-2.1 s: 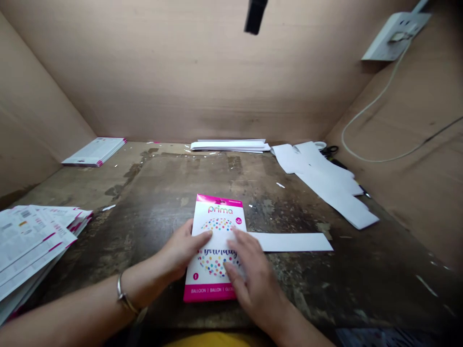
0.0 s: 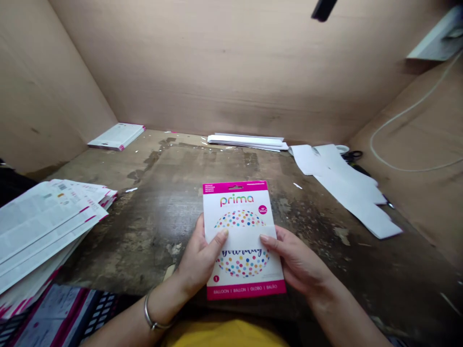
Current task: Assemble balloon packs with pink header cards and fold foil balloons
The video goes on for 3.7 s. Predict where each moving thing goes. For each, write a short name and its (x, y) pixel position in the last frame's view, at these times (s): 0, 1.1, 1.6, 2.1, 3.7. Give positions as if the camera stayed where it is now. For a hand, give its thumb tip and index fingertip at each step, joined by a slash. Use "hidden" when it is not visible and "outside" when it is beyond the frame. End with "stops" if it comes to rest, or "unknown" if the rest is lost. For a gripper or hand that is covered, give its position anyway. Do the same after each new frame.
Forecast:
stack of pink and white balloon packs: (242, 238) (236, 235) (232, 234) stops
white paper strip: (243, 238) (234, 230) (228, 229) (233, 229) (227, 231)
left hand: (225, 227)/(217, 213) (211, 225)/(216, 227) (216, 227)/(219, 226) (217, 230)/(221, 228) (218, 233)/(218, 235)
right hand: (259, 237)/(247, 224) (244, 230)/(240, 225) (232, 265)/(230, 235) (220, 270)/(219, 234) (227, 283)/(228, 234)

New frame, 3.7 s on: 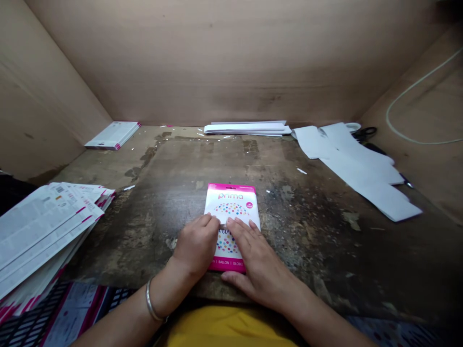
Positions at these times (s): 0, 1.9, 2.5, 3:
barcode sticker: hidden (322, 212) (223, 210) (229, 220)
left hand: (217, 226)/(218, 228) (220, 242)/(222, 229) stops
right hand: (227, 275)/(227, 226) (311, 228)/(308, 231) (229, 208)/(237, 214) (236, 218)/(239, 225)

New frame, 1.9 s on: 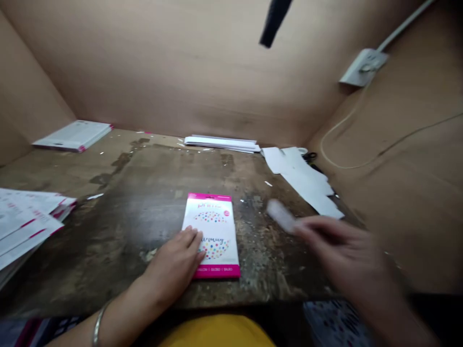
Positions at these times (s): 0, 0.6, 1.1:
barcode sticker: (282, 216) (204, 218) (208, 227)
right hand: (275, 228)/(273, 232) (210, 215)/(216, 220) (215, 226)/(217, 232)

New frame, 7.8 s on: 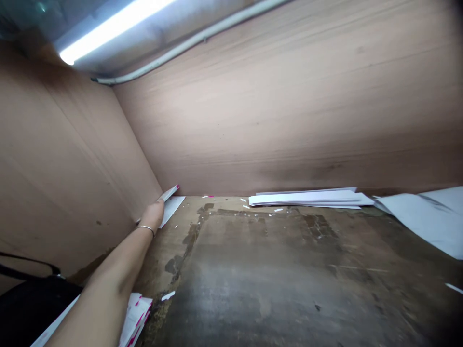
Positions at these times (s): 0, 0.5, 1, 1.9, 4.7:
stack of pink and white balloon packs: (165, 197) outside hidden outside hidden
left hand: (169, 209)/(165, 205) (285, 326)/(301, 325) unknown

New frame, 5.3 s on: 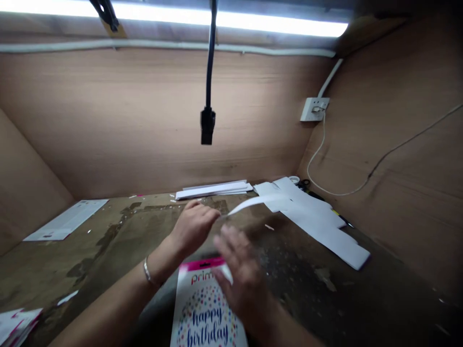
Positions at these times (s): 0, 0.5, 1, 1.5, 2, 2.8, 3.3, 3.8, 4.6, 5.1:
stack of pink and white balloon packs: (206, 318) (206, 318) (211, 327) (213, 328) (214, 327) (209, 325) (218, 334) (198, 339) (207, 338) (213, 323)
white paper strip: (246, 202) (230, 302) (253, 289) (264, 327) (249, 312) (256, 312) (278, 330) (231, 320) (207, 335) (208, 334)
left hand: (214, 216)/(216, 218) (194, 310)/(201, 303) outside outside outside (192, 314)/(188, 308) (193, 326)/(194, 298) (182, 326)/(177, 299) (186, 330)/(178, 297) (179, 328)/(182, 300)
right hand: (218, 268)/(214, 244) (245, 300)/(234, 285) (228, 277)/(234, 288) (199, 307)/(207, 319) (202, 316)/(202, 306) outside/(202, 343) (231, 299)/(226, 295) (256, 312)/(251, 289) (226, 323)/(226, 295) (231, 327)/(220, 305)

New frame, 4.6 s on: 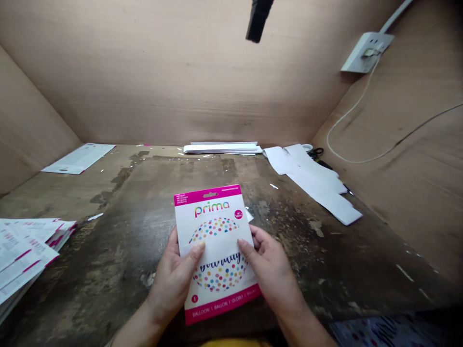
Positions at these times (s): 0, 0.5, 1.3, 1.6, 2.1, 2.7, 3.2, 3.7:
white paper strip: (221, 246) (222, 245) (212, 239) (216, 241) (209, 241) (208, 237) (210, 240) (212, 240)
left hand: (205, 239)/(195, 221) (199, 237)/(198, 224) (188, 239)/(192, 239) (194, 247)/(195, 252) (193, 242)/(197, 242) (194, 244)/(198, 243) (195, 244)/(198, 241) (196, 247)/(197, 252)
right hand: (237, 239)/(236, 225) (242, 242)/(231, 230) (226, 241)/(223, 233) (227, 242)/(227, 234) (204, 272)/(205, 243) (194, 269)/(198, 239) (193, 281)/(196, 242) (212, 278)/(206, 250)

